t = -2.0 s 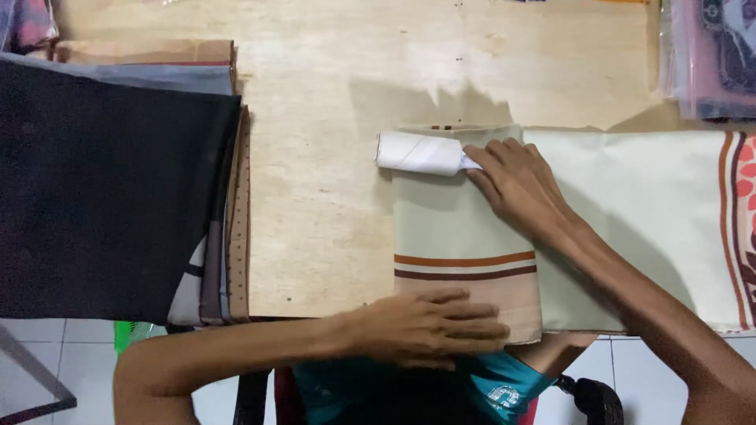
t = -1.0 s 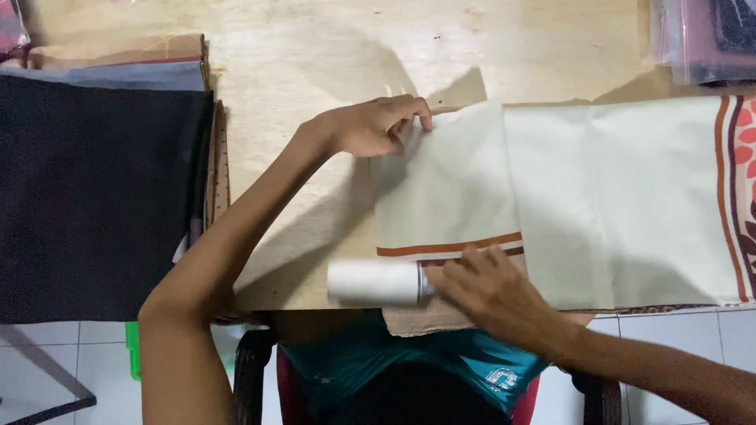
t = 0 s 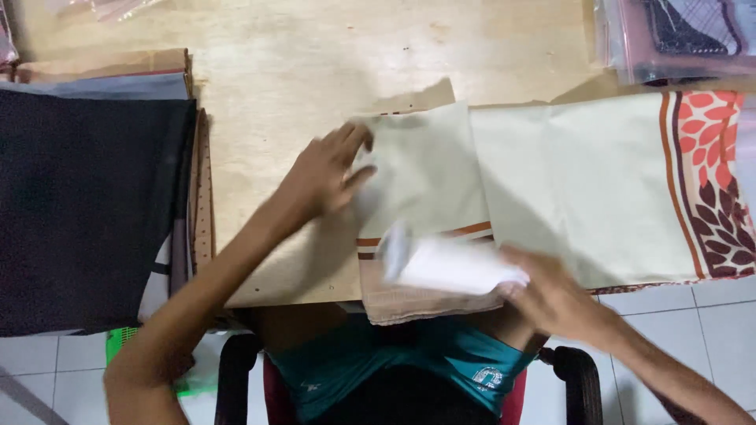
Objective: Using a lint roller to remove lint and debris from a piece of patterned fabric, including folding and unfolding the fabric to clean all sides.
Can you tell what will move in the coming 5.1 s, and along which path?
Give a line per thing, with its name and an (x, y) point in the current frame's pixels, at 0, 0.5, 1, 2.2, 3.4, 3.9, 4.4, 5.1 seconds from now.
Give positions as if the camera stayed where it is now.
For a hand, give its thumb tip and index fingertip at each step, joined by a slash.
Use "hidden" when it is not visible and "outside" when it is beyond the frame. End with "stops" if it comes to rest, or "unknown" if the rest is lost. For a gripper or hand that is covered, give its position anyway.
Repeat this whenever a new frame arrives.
white lint roller: (458, 267) (335, 123) (316, 120) (226, 81) (441, 138) (425, 141) (421, 139) (440, 308)
pale green fabric with stripes and leaf pattern: (555, 201) (556, 201) (551, 198) (428, 203) stops
left hand: (373, 170)/(368, 155) (391, 329)/(378, 283) (397, 339)/(393, 289) (250, 305)/(216, 283) (366, 322)/(372, 303) (377, 219)/(354, 135) (347, 148)/(346, 104) (352, 151)/(360, 107)
right hand: (509, 291)/(502, 253) (366, 132)/(357, 130) (369, 123)/(365, 118) (265, 101)/(256, 85) (461, 163)/(456, 159) (458, 151)/(455, 144) (453, 148)/(446, 135) (473, 310)/(465, 289)

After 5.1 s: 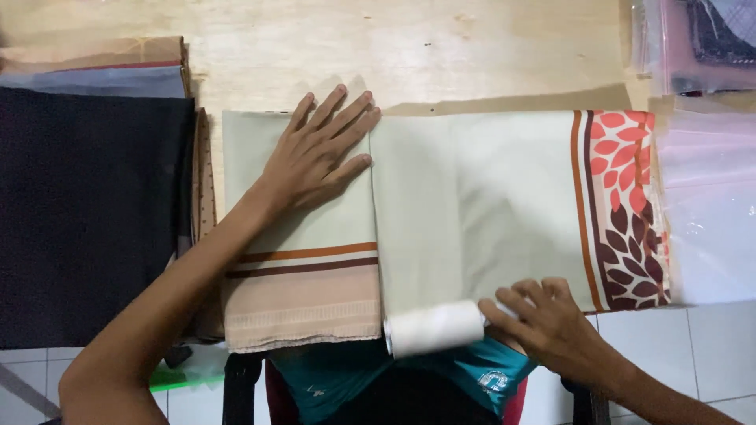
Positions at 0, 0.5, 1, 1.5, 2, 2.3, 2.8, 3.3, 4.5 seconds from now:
white lint roller: (456, 325) (442, 216) (435, 137) (423, 157) (454, 150) (448, 165) (515, 160) (429, 297) (414, 286)
left hand: (370, 158)/(379, 109) (366, 154)/(374, 104) (367, 154)/(366, 94) (363, 155)/(369, 107) (363, 157)/(363, 110) (361, 156)/(363, 110) (365, 159)/(365, 107) (382, 346)/(386, 282) (368, 332)/(373, 327)
right hand: (489, 326)/(484, 307) (477, 223)/(466, 211) (470, 150)/(459, 137) (442, 212)/(435, 190) (457, 200)/(446, 187) (447, 216)/(435, 205) (509, 208)/(496, 193) (407, 361)/(407, 350) (404, 346)/(424, 326)

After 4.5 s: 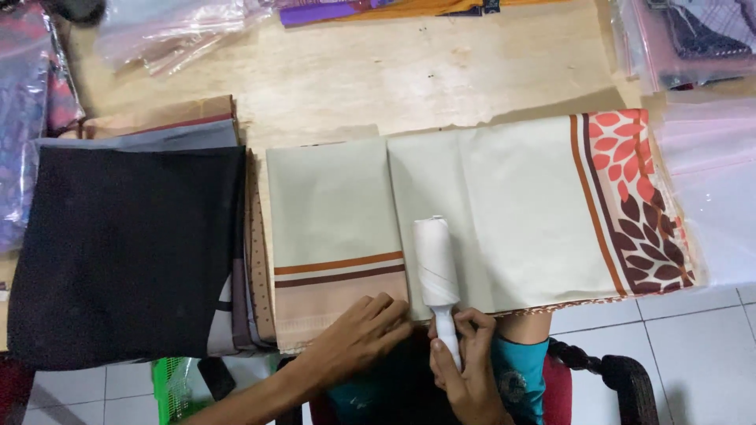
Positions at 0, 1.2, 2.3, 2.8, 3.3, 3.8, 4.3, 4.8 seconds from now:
white lint roller: (439, 287) (489, 283) (416, 257) (431, 249) (479, 242) (412, 195) (490, 189) (482, 180)
left hand: (402, 332)/(406, 327) (411, 314)/(401, 261) (391, 243)/(380, 196) (401, 246)/(389, 197) (398, 247)/(383, 196) (381, 179)/(377, 136) (387, 180)/(379, 133) (387, 180)/(379, 139)
right hand: (436, 342)/(453, 323) (485, 338)/(473, 344) (413, 309)/(418, 284) (436, 310)/(428, 315) (476, 311)/(457, 316) (404, 246)/(402, 233) (483, 223)/(472, 219) (473, 208)/(465, 200)

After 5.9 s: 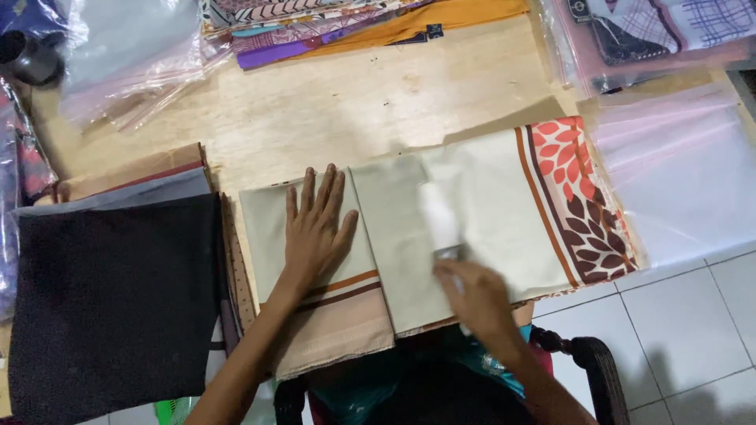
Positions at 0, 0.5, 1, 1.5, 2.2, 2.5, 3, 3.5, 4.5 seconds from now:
white lint roller: (445, 242) (407, 322) (423, 328) (458, 327) (425, 341) (543, 320) (453, 333) (643, 314) (511, 280)
left hand: (354, 213)/(342, 171) (395, 325)/(372, 255) (401, 341)/(371, 260) (402, 340)/(372, 260) (403, 339)/(373, 260) (402, 342)/(372, 260) (404, 341)/(374, 260) (403, 341)/(373, 260) (404, 338)/(364, 253)
right hand: (435, 278)/(435, 266) (409, 359)/(401, 356) (419, 364)/(412, 357) (457, 370)/(444, 356) (426, 377)/(418, 369) (531, 352)/(525, 337) (450, 366)/(444, 360) (608, 352)/(595, 345) (505, 322)/(496, 307)

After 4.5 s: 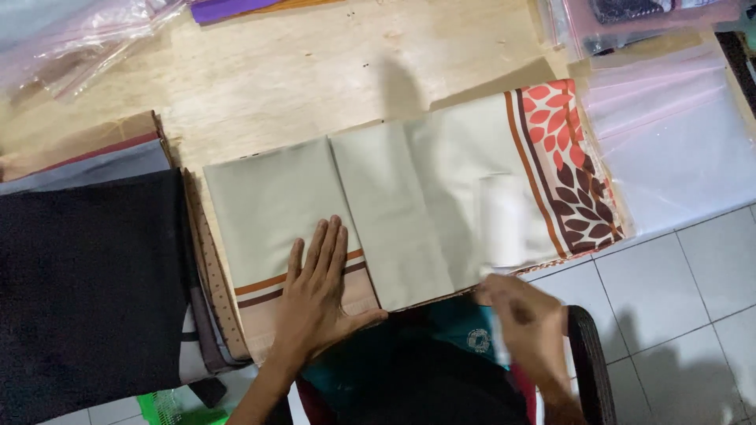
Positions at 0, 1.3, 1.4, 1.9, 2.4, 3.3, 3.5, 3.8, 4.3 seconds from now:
white lint roller: (502, 250) (413, 207) (457, 192) (357, 193) (508, 143) (379, 47) stops
left hand: (391, 315)/(346, 227) (352, 225)/(313, 164) (350, 225)/(313, 164) (350, 227)/(312, 165) (350, 227)/(311, 166) (289, 340)/(244, 316) (286, 347)/(245, 332) (276, 346)/(235, 340) (272, 352)/(223, 339)
right hand: (494, 293)/(485, 278) (414, 243)/(402, 236) (453, 225)/(443, 219) (362, 222)/(349, 217) (498, 176)/(489, 169) (395, 70)/(404, 51) (384, 78)/(399, 48) (274, 159)/(244, 135) (216, 174)/(213, 186)

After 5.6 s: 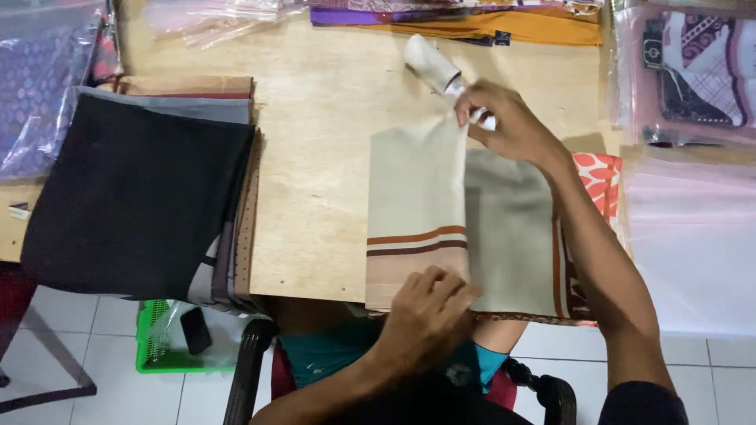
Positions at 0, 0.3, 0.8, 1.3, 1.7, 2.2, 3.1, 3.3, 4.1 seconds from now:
white lint roller: (449, 81) (449, 81) (449, 81) (451, 79) (475, 79) (435, 159) (416, 178) (416, 144) (424, 256)
pale green fabric with stripes and leaf pattern: (484, 230) (497, 232) (502, 233) stops
left hand: (474, 308)/(476, 290) (478, 307)/(492, 302) (481, 314)/(492, 308) (492, 314)/(508, 270) (475, 332)/(508, 286) (470, 320)/(508, 287) (428, 344)/(462, 293) (430, 350)/(463, 292) (434, 178)/(447, 177)
right hand: (472, 127)/(462, 126) (488, 142)/(483, 138) (484, 147)/(479, 142) (466, 111)/(483, 99) (506, 114)/(504, 98) (461, 169)/(478, 164) (441, 187)/(449, 182) (445, 152)/(447, 148) (459, 264)/(445, 245)

